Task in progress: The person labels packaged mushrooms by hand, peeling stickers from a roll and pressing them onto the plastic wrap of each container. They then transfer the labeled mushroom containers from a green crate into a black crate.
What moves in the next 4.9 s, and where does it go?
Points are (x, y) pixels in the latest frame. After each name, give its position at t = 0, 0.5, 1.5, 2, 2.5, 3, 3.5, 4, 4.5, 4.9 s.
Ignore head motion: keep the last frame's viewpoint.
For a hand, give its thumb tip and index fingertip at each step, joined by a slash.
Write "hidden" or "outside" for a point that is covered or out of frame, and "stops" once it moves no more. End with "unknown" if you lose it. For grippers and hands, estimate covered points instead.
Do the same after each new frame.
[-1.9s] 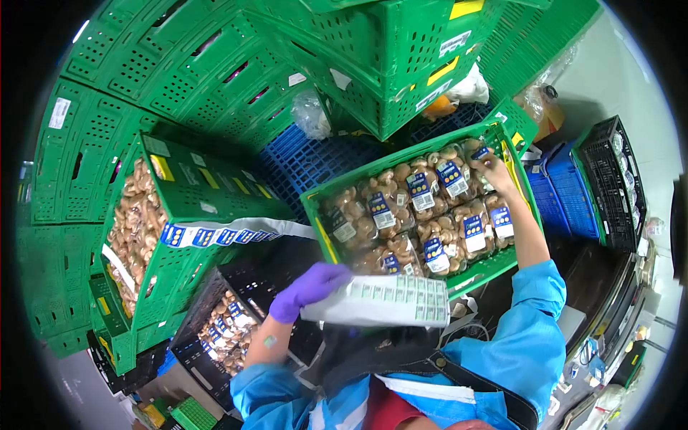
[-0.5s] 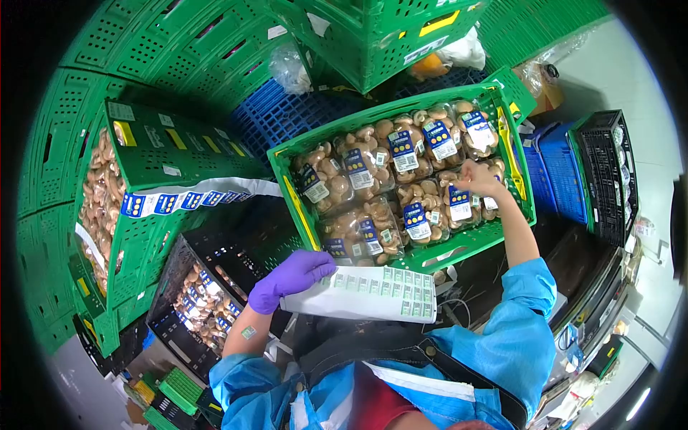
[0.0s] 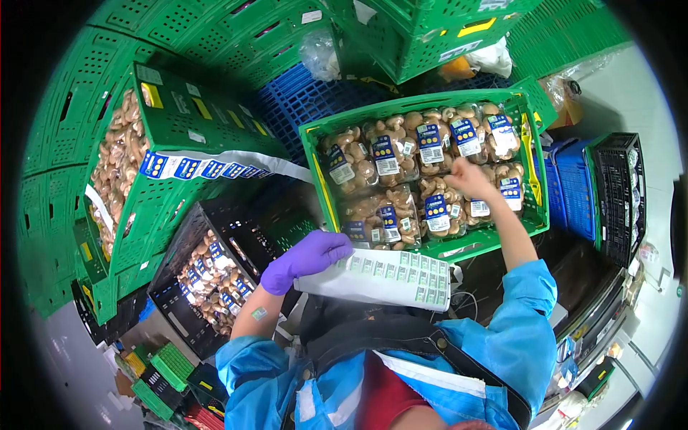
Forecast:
white sheet of small green stickers: (376, 278) (362, 283) (319, 292) (320, 291) (322, 289) (309, 299) (182, 173) (119, 179) stops
left hand: (350, 252)/(348, 252) (328, 263)/(328, 261) (308, 298)/(305, 289) (306, 288)/(305, 279) (313, 291)/(313, 285) (305, 286)/(297, 282) (102, 198)/(111, 191) (77, 222)/(72, 236) (374, 279)/(371, 256) (386, 279)/(377, 250)
right hand: (447, 180)/(456, 170) (433, 185)/(433, 172) (346, 304)/(339, 278) (348, 301)/(342, 274) (332, 307)/(324, 280) (326, 306)/(314, 295) (378, 247)/(390, 219) (409, 214)/(420, 189) (347, 219)/(349, 191) (364, 207)/(369, 186)

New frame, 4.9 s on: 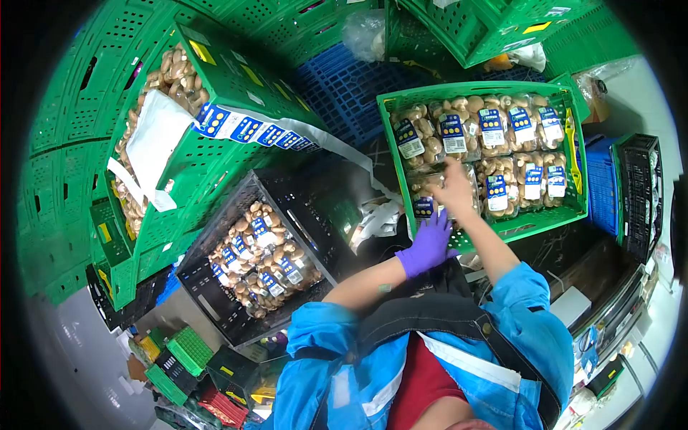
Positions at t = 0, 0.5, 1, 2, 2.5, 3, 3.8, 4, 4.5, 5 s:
labeled mushroom pack: (427, 198) (427, 198) (435, 197) (440, 219) (443, 229) (450, 219) (216, 302) (221, 267) (211, 268) hidden
labeled mushroom pack: (462, 191) (462, 191) (462, 191) (466, 210) (464, 215) (475, 205) (216, 282) (232, 254) (226, 257) (226, 257)
labeled mushroom pack: (498, 187) (498, 187) (503, 187) (497, 197) (500, 196) (513, 189) (236, 289) (251, 246) (237, 245) (237, 245)
labeled mushroom pack: (530, 181) (530, 181) (530, 181) (526, 191) (528, 190) (550, 189) (254, 287) (258, 239) (251, 237) hidden
left hand: (455, 254)/(446, 225) (444, 244)/(437, 215) (453, 209)/(449, 182) (471, 202)/(466, 177) (473, 193)/(464, 179) (482, 191)/(468, 179) (199, 274)/(199, 269) (206, 261)/(200, 254) (223, 268)/(205, 257) (307, 256)/(297, 234)
right hand: (438, 182)/(446, 161) (448, 183)/(450, 183) (477, 170)/(490, 168) (496, 180)/(499, 162) (498, 172)/(504, 158) (553, 157)/(563, 154) (214, 285)/(217, 269) (220, 248)/(220, 232) (247, 259)/(232, 239) (343, 217)/(348, 200)

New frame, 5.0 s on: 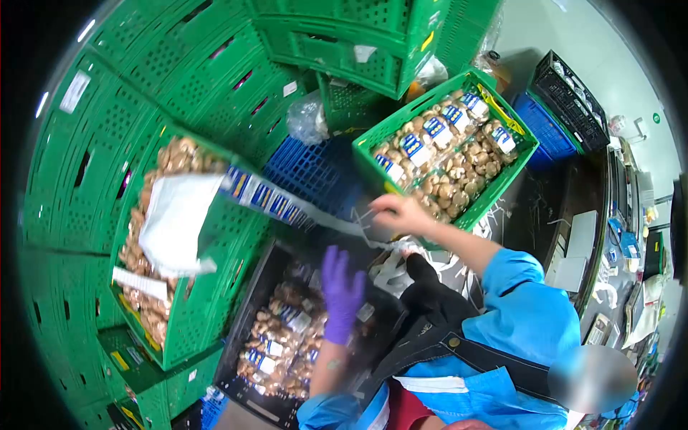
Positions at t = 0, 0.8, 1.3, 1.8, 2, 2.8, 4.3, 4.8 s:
labeled mushroom pack: (500, 139) (502, 129) (456, 171) (348, 292) (325, 355) (320, 370) hidden hidden
labeled mushroom pack: (391, 166) (385, 162) (416, 157) (289, 370) (269, 411) (292, 403) hidden hidden
labeled mushroom pack: (415, 149) (414, 145) (441, 137) (294, 347) (278, 389) (303, 389) hidden hidden
left hand: (360, 274)/(345, 253) (407, 162)/(405, 143) (424, 149)/(423, 147) (286, 376)/(276, 361) (279, 403)/(269, 392) (304, 410)/(275, 397) (322, 319)/(300, 302) (425, 158)/(404, 152)
right hand: (377, 221)/(375, 208) (500, 138)/(505, 113) (454, 148)/(450, 145) (351, 287)/(332, 274) (313, 367)/(310, 329) (300, 393)/(285, 374) (333, 310)/(322, 297) (452, 130)/(468, 126)

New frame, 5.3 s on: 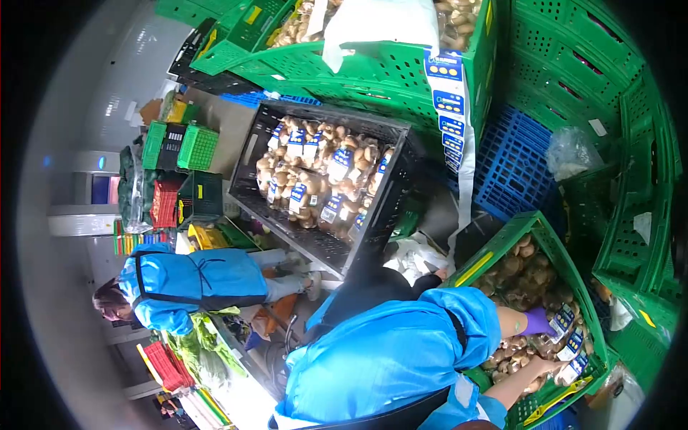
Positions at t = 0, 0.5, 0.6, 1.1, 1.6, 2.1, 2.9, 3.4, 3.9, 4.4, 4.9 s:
labeled mushroom pack: (559, 320) (413, 222) (328, 172) (333, 211) (332, 210) (331, 209) (330, 209) (327, 202) hidden hidden hidden
labeled mushroom pack: (571, 346) (549, 330) (521, 296) (381, 164) stops
labeled mushroom pack: (575, 369) (575, 369) (575, 369) (575, 369) (575, 369) (575, 369) (460, 301) (351, 212) (353, 204) hidden hidden
left hand: (549, 339)/(550, 319) (384, 242)/(408, 218) (311, 191)/(330, 171) (319, 219)/(328, 212) (345, 237)/(358, 222) (342, 240)/(356, 224) (338, 235)/(353, 218) (327, 225)/(343, 216) (336, 220)/(343, 213) (524, 316)/(539, 298) (539, 273)/(543, 250)
right hand: (564, 352)/(564, 357) (535, 370)/(540, 354) (510, 344)/(519, 328) (371, 177)/(384, 178) (368, 183)/(376, 185) (524, 359)/(541, 377) (470, 327)/(473, 299) (329, 222)/(359, 205) (333, 217)/(361, 195) (541, 319)/(556, 323) (563, 297)/(573, 302)

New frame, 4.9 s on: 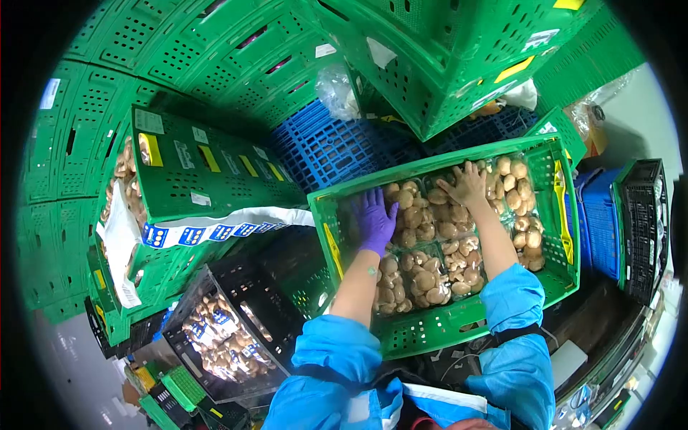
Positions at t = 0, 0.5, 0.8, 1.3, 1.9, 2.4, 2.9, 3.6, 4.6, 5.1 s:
unlabeled mushroom pack: (371, 215) (372, 219) (368, 226) (257, 315) (183, 373) (181, 348) (187, 333) hidden (188, 336) (188, 336)
unlabeled mushroom pack: (412, 213) (412, 220) (412, 219) (398, 226) (193, 349) (196, 329) (204, 321) stops
unlabeled mushroom pack: (449, 206) (451, 212) (451, 211) (466, 230) (208, 360) (199, 327) (207, 324) stops
unlabeled mushroom pack: (484, 193) (487, 199) (484, 199) (375, 279) (233, 358) (216, 311) (230, 307) stops
unlabeled mushroom pack: (516, 185) (516, 185) (516, 185) (516, 185) (516, 185) (516, 185) (516, 185) (502, 177) (540, 209) (218, 311)
unlabeled mushroom pack: (389, 285) (389, 285) (389, 285) (389, 285) (389, 285) (389, 285) (389, 285) (388, 300) (370, 359) (198, 384)
left hand: (397, 203)/(378, 188) (400, 201)/(384, 190) (404, 203)/(387, 191) (436, 259)/(422, 236) (166, 362)/(167, 352) (197, 355)/(180, 341) (203, 349)/(188, 331) (392, 292)/(383, 260) (391, 383)/(389, 354) (186, 371)/(189, 367)
right hand: (439, 182)/(455, 167) (443, 192)/(459, 171) (444, 200)/(451, 177) (482, 222)/(495, 209) (180, 366)/(185, 352) (196, 347)/(182, 328) (203, 358)/(187, 339) (481, 208)/(521, 188) (510, 302)/(537, 254) (209, 353)/(207, 331)

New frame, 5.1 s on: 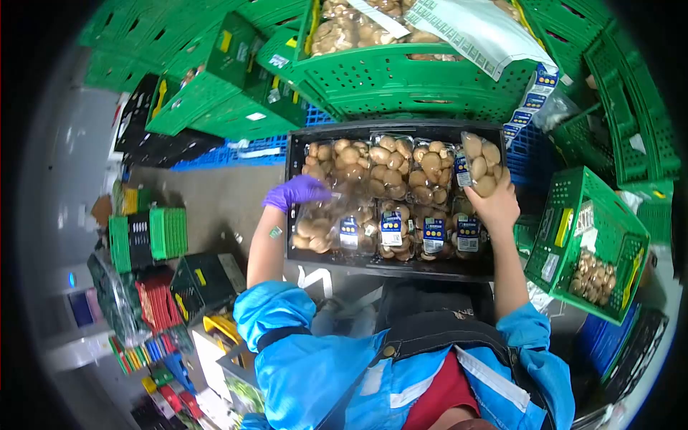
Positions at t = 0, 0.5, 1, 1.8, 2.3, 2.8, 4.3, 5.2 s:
unlabeled mushroom pack: (582, 221) (582, 221) (582, 221) (582, 221) (582, 221) (582, 221) (582, 221) (600, 226)
unlabeled mushroom pack: (590, 271) (590, 271) (590, 271) (591, 273) (609, 264) (374, 225) (364, 219) (387, 217)
unlabeled mushroom pack: hidden hidden (610, 271) (595, 283) (594, 291) (564, 241) (404, 226) (415, 221)
unlabeled mushroom pack: (608, 287) (608, 287) (608, 287) (608, 282) (599, 273) (578, 254) (434, 233) (450, 223)
left hand: (331, 195)/(329, 194) (306, 192)/(307, 191) (442, 184)/(448, 173) (591, 273)/(587, 259) (604, 273)/(606, 253) (384, 215)/(380, 188) (407, 228)/(408, 199) (448, 224)/(446, 193)
right hand: (470, 190)/(502, 170) (453, 175)/(484, 154) (591, 267)/(605, 263) (604, 267)/(607, 264) (601, 274)/(608, 276) (583, 234)/(593, 233) (414, 229)/(419, 190) (598, 245)/(596, 235)

